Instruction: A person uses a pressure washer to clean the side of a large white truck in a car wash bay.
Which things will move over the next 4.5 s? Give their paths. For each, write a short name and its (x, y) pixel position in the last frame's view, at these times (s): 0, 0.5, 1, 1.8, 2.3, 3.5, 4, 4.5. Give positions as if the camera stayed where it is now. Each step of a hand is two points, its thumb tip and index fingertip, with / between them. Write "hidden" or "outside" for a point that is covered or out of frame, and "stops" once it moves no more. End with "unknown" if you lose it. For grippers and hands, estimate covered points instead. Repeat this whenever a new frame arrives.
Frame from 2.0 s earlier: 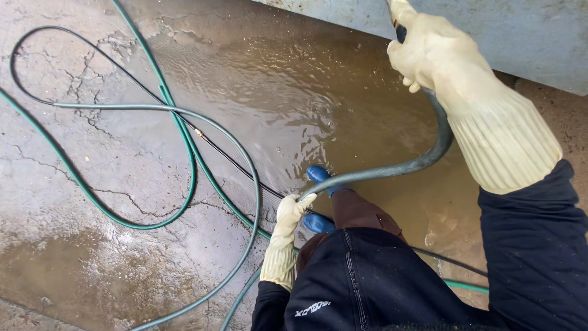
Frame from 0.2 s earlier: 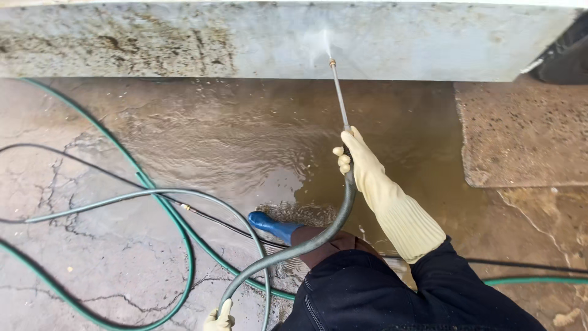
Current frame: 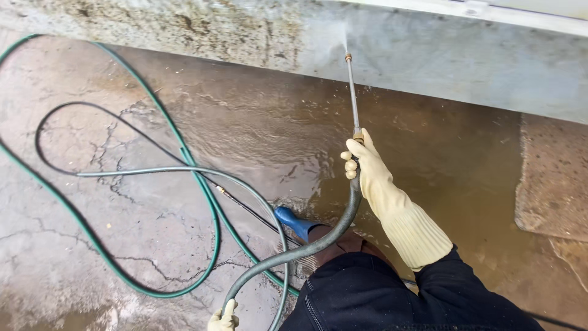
metal pressure washer wand: (356, 120) (207, 71) (93, 70) (130, 54) (65, 17) (167, 120) (110, 91) (54, 63)
grey and black pressure hose: (296, 254) hidden hidden (119, 165) (102, 175) (152, 209) (127, 182) (153, 193)
right hand: (349, 149)/(356, 140) (207, 100)/(225, 83) (86, 100)/(118, 81) (113, 76)/(150, 60) (54, 46)/(87, 30) (150, 100)/(169, 103) unknown

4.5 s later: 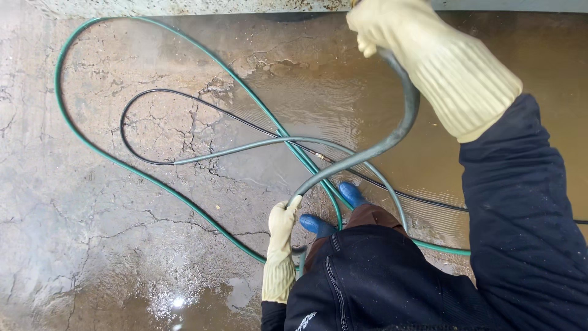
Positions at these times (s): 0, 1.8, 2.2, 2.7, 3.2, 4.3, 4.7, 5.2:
metal pressure washer wand: (356, 4) (388, 51) (400, 54) (427, 57) (463, 51) (489, 58) (449, 74) (439, 71)
grey and black pressure hose: (363, 156) (372, 169) (382, 171) (387, 173) (399, 174) (400, 177) (366, 179) (351, 177)
left hand: (298, 203)/(298, 215) (329, 188)/(315, 203) (334, 186)/(318, 199) (338, 185)/(326, 193) (346, 194)/(338, 194) (338, 195)/(335, 192) (306, 202)/(298, 204) (287, 211)/(281, 215)
right hand: (361, 47)/(359, 8) (405, 84)/(397, 60) (416, 89)/(411, 63) (436, 97)/(434, 71) (459, 101)/(465, 73) (492, 97)/(496, 74) (445, 106)/(455, 87) (431, 101)/(442, 87)

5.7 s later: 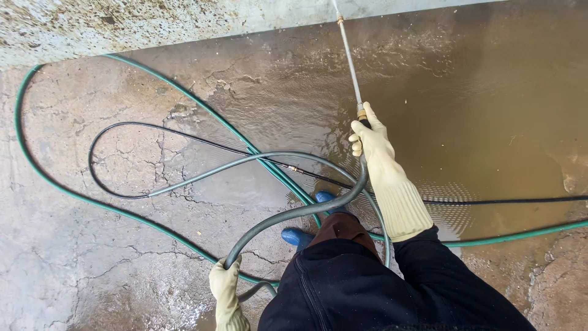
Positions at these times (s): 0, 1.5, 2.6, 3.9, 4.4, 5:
metal pressure washer wand: (357, 94) (208, 101) (56, 107) (38, 90) (41, 88) outside
grey and black pressure hose: (301, 211) (218, 219) (136, 223) (152, 204) (147, 205) (97, 195)
left hand: (241, 262)/(236, 265) (166, 284)/(165, 288) (85, 285)/(86, 291) (110, 261)/(109, 272) (100, 267)/(100, 277) (89, 269)/(94, 278)
right hand: (353, 128)/(366, 106) (202, 131)/(223, 110) (59, 141)/(80, 117) (31, 121)/(63, 90) (33, 121)/(69, 95) outside

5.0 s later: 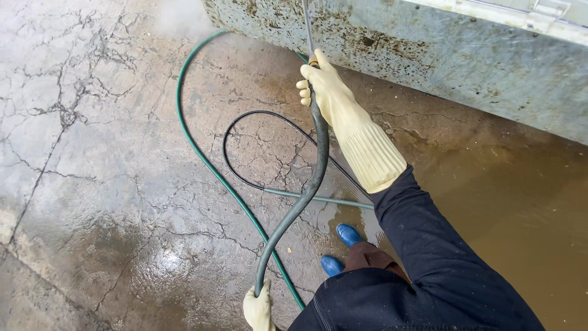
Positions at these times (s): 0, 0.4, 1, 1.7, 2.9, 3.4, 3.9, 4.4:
metal pressure washer wand: (311, 46) (290, 40) (358, 103) (424, 157) (467, 181) (482, 188) (487, 192) (505, 196)
grey and black pressure hose: (299, 207) (293, 198) (320, 239) (368, 252) (367, 257) (354, 252) (357, 253) (361, 252)
left hand: (268, 283)/(268, 294) (268, 284)/(271, 297) (275, 299)/(275, 307) (308, 272)/(303, 274) (304, 270)/(298, 272) (286, 268)/(280, 278) (290, 267)/(281, 275) (295, 266)/(286, 271)
right hand: (306, 77)/(320, 52) (283, 71)/(299, 54) (346, 139)/(369, 118) (418, 196)/(428, 170) (453, 211)/(467, 196) (461, 214)/(479, 202) (470, 221)/(487, 205) (482, 228)/(501, 209)

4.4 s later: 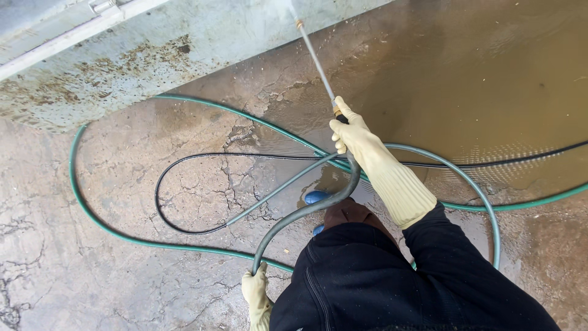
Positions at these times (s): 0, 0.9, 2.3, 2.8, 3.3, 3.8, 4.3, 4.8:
metal pressure washer wand: (329, 90) (360, 105) (189, 98) (82, 138) outside outside outside outside
grey and black pressure hose: (308, 210) (323, 215) (274, 224) (262, 230) (200, 242) (134, 232) (82, 176) (97, 168)
left hand: (266, 266)/(263, 275) (277, 238)/(271, 248) (258, 298)/(264, 307) (255, 305)/(260, 311) (194, 315)/(200, 321) (103, 315)/(111, 318) (62, 251)/(73, 257) (73, 242)/(83, 249)
right hand: (333, 126)/(339, 101) (359, 137)/(370, 120) (202, 135)/(212, 104) (120, 174)/(117, 136) outside outside outside outside

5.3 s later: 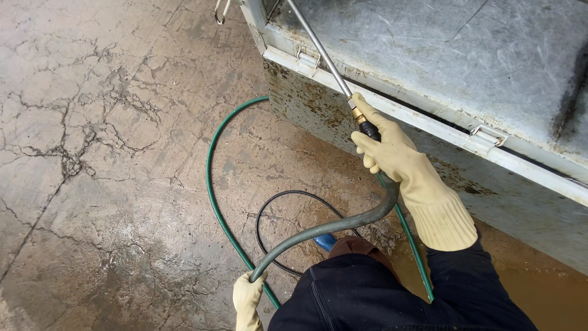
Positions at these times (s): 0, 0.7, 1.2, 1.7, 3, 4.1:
metal pressure washer wand: (345, 88) (372, 108) (369, 81) (363, 87) (323, 138) (312, 298)
grey and black pressure hose: (331, 227) (343, 236) (347, 224) (344, 238) (321, 256) outside
left hand: (266, 277)/(263, 281) (271, 281)/(269, 282) (273, 278)/(273, 279) (261, 278)/(260, 282) (253, 314)/(251, 319) outside
right hand: (353, 139)/(357, 99) (375, 157)/(384, 115) (372, 126)/(383, 91) (373, 130)/(383, 104) (304, 157)/(323, 162) outside/(322, 289)

